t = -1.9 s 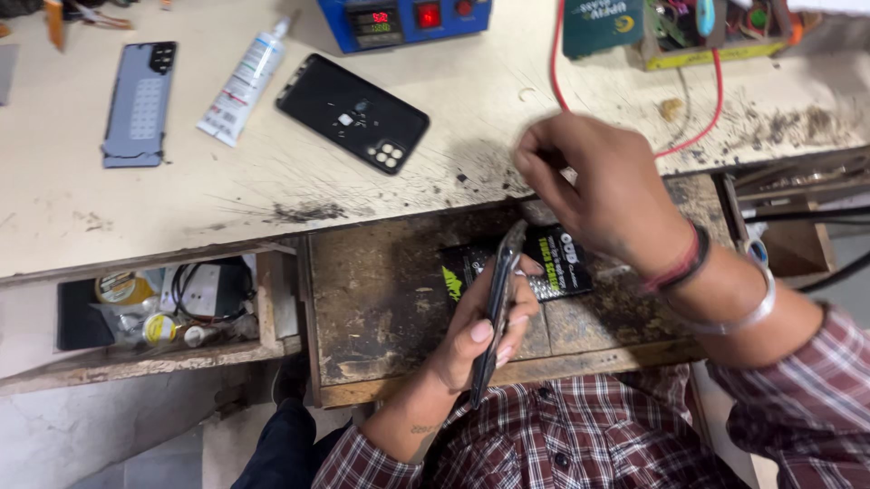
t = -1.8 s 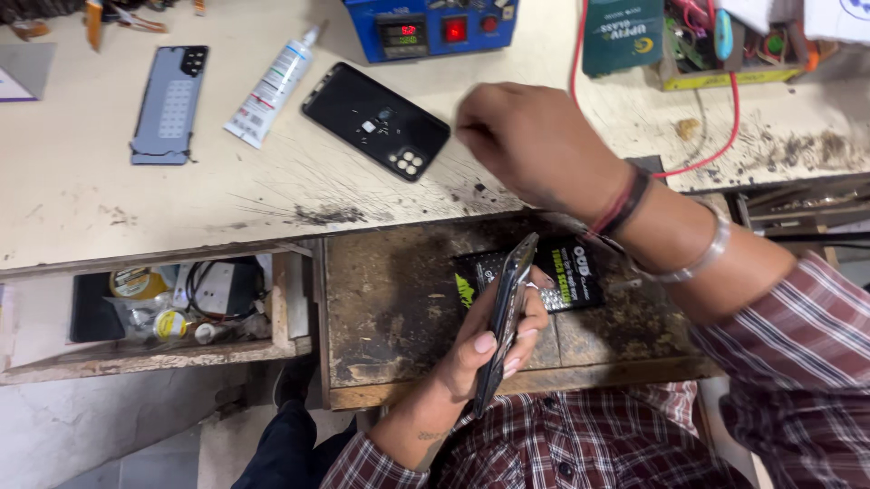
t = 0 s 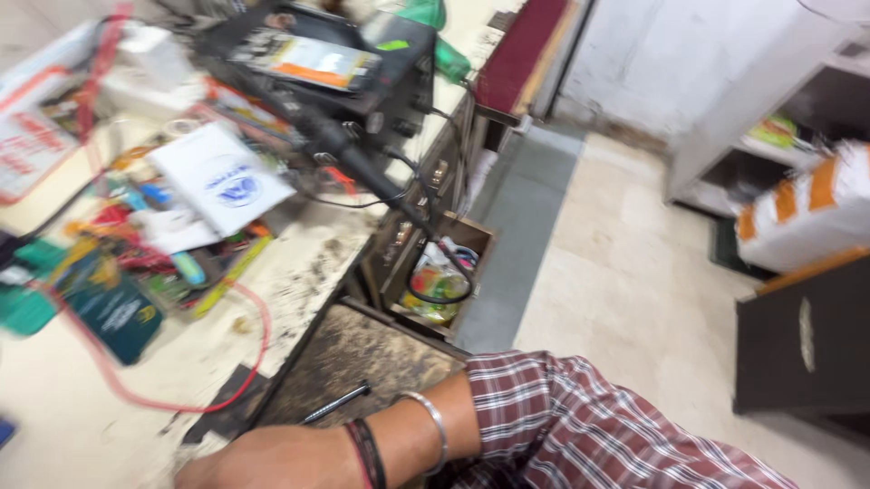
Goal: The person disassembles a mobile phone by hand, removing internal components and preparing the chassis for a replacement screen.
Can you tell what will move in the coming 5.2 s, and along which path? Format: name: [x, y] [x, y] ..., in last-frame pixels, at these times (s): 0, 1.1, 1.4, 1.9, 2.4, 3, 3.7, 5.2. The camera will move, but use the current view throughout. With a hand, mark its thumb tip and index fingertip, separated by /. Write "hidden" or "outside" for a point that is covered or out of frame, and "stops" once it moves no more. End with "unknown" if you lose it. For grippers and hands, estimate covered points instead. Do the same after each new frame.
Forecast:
left hand: [528, 415]/[530, 414] outside outside outside outside outside outside outside

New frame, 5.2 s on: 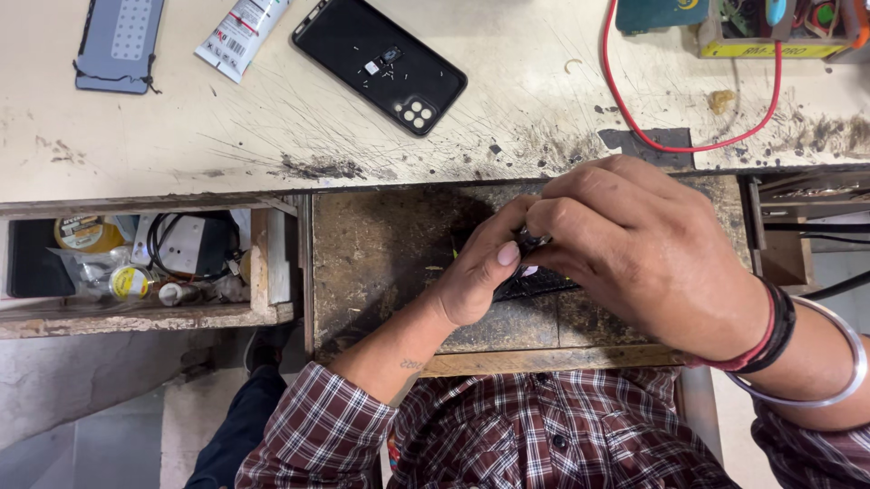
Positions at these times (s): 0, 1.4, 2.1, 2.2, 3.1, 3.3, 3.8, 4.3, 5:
phone chassis with battery and circuit board: [527, 240] [518, 260] [477, 237] [477, 238] [483, 244] [486, 245] [480, 244] [472, 240] [466, 233]
black phone midframe: [530, 242] hidden [477, 239] [477, 241] [483, 246] [486, 248] [480, 245] [472, 241] [466, 234]
left hand: [508, 251]/[557, 213] [503, 247]/[549, 206] [388, 239]/[506, 198] [389, 240]/[507, 201] [406, 242]/[513, 196] [409, 242]/[514, 198] [401, 239]/[516, 204] [382, 242]/[498, 195] [371, 251]/[486, 192]
right hand: [541, 267]/[542, 220] [537, 260]/[538, 234] [518, 280]/[541, 247] [516, 280]/[542, 249] [517, 283]/[548, 255] [518, 287]/[547, 257] [515, 283]/[547, 264] [520, 281]/[539, 266] [514, 278]/[536, 253]

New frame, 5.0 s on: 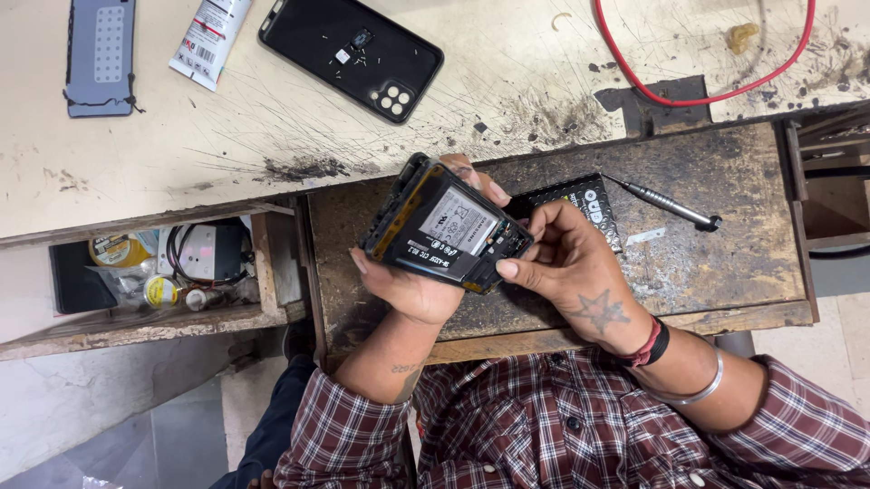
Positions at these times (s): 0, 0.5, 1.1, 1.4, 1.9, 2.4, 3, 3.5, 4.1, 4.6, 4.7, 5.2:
phone chassis with battery and circuit board: [447, 225] [441, 223] [434, 220] [429, 236] [430, 249] [449, 264] [431, 276] [413, 246] [447, 257] [555, 264] [562, 246] [534, 253]
black phone midframe: [447, 227] [441, 225] [433, 222] [425, 239] [425, 250] [447, 263] [440, 283] [658, 125] [534, 84] [545, 101] stops
left hand: [343, 255]/[459, 182] [337, 264]/[439, 174] [334, 275]/[433, 178] [334, 298]/[423, 165] [399, 215]/[415, 183] [454, 285]/[441, 207] [449, 303]/[419, 225] [318, 298]/[391, 195] [358, 239]/[463, 184] [522, 272]/[550, 214] [530, 276]/[532, 221] [500, 254]/[493, 225]
right hand: [506, 266]/[529, 238] [491, 272]/[501, 246] [496, 262]/[499, 264] [492, 259]/[500, 261] [501, 254]/[498, 252] [519, 256]/[509, 255] [523, 272]/[502, 266] [684, 206]/[690, 202] [591, 167]/[579, 142] [626, 219]/[610, 208] [650, 216]/[632, 206] [597, 251]/[616, 221]

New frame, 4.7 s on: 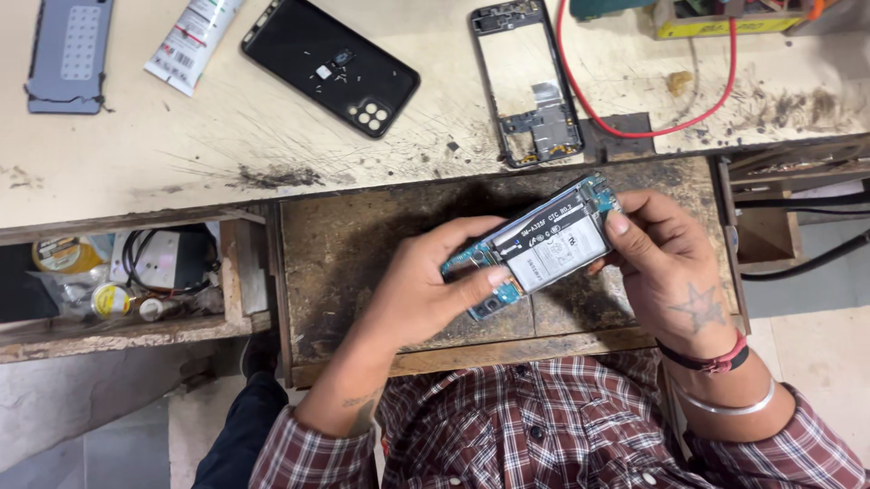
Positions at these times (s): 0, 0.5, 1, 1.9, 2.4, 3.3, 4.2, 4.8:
phone chassis with battery and circuit board: [533, 247] [505, 257] [488, 258] [480, 261] [490, 252] [497, 254] stops
left hand: [503, 274]/[506, 223] [473, 256]/[467, 228] [452, 248]/[448, 232] [444, 253]/[445, 229] [479, 282]/[464, 233] [483, 297]/[474, 229] stops
right hand: [613, 222]/[596, 213] [563, 257]/[581, 229] [506, 278]/[506, 263] [462, 282]/[463, 271] [566, 241]/[569, 228] [545, 238]/[542, 220] [543, 241]/[543, 222] [537, 250]/[543, 226]

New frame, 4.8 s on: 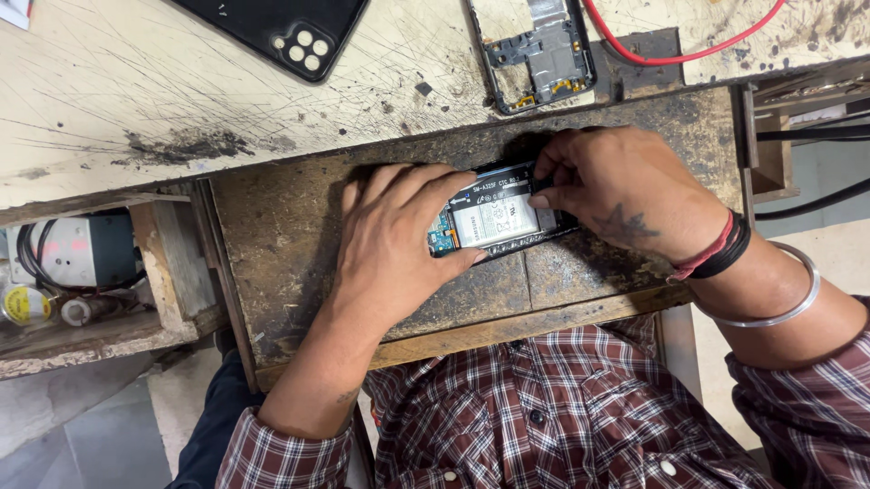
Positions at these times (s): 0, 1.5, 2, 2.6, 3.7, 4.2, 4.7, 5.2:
phone chassis with battery and circuit board: [492, 212] [498, 198] [488, 213] [479, 213] [499, 194] [497, 186] [611, 178] [611, 178]
white sleeve with blue logo: hidden hidden hidden hidden outside outside [690, 59] [722, 266]
left hand: [476, 263]/[463, 178] [492, 232]/[493, 186] [481, 208]/[483, 180] [487, 209]/[478, 184] [483, 194]/[480, 168] [479, 190]/[473, 154] [556, 276]/[526, 72] unknown
right hand: [538, 205]/[544, 174] [521, 256]/[516, 199] [513, 250]/[507, 194] [511, 248]/[507, 196] outside outside [827, 92]/[774, 35] [583, 234]/[553, 191]

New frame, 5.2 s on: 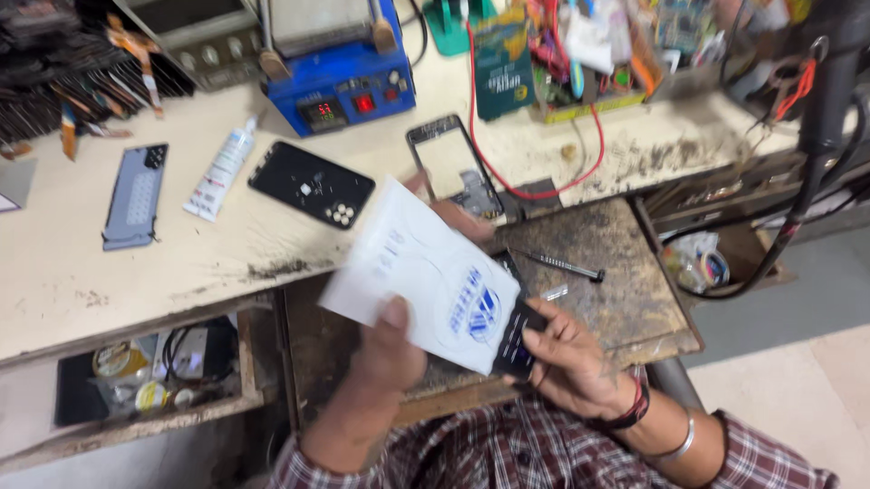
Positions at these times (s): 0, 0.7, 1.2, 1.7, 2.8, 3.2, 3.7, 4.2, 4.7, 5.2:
phone chassis with battery and circuit board: [503, 269] [503, 269] [503, 269] [503, 269] [450, 295] [475, 291] [470, 286] [457, 305] [445, 330] [443, 332]
white sleeve with blue logo: [421, 276] outside [652, 44] stops
replacement screen with pink backing: [517, 340] [533, 325] [517, 320] [510, 318] [614, 303] [626, 301] [616, 303] [597, 303] [558, 288] [556, 279]
left hand: [402, 301]/[426, 183] outside [471, 263]/[468, 247] [454, 326]/[453, 293] [483, 315]/[479, 290] [504, 295]/[494, 277] [498, 287]/[488, 268] [484, 284]/[473, 261] [475, 296]/[459, 272] [475, 299]/[468, 276]
right hand: [528, 332]/[506, 306] [576, 342]/[576, 324] [577, 329]/[557, 323] [539, 358]/[544, 243] [615, 349]/[613, 271] [632, 341]/[631, 270] [620, 346]/[618, 267] [596, 336]/[597, 260] [541, 279]/[554, 215] [545, 272]/[559, 205]

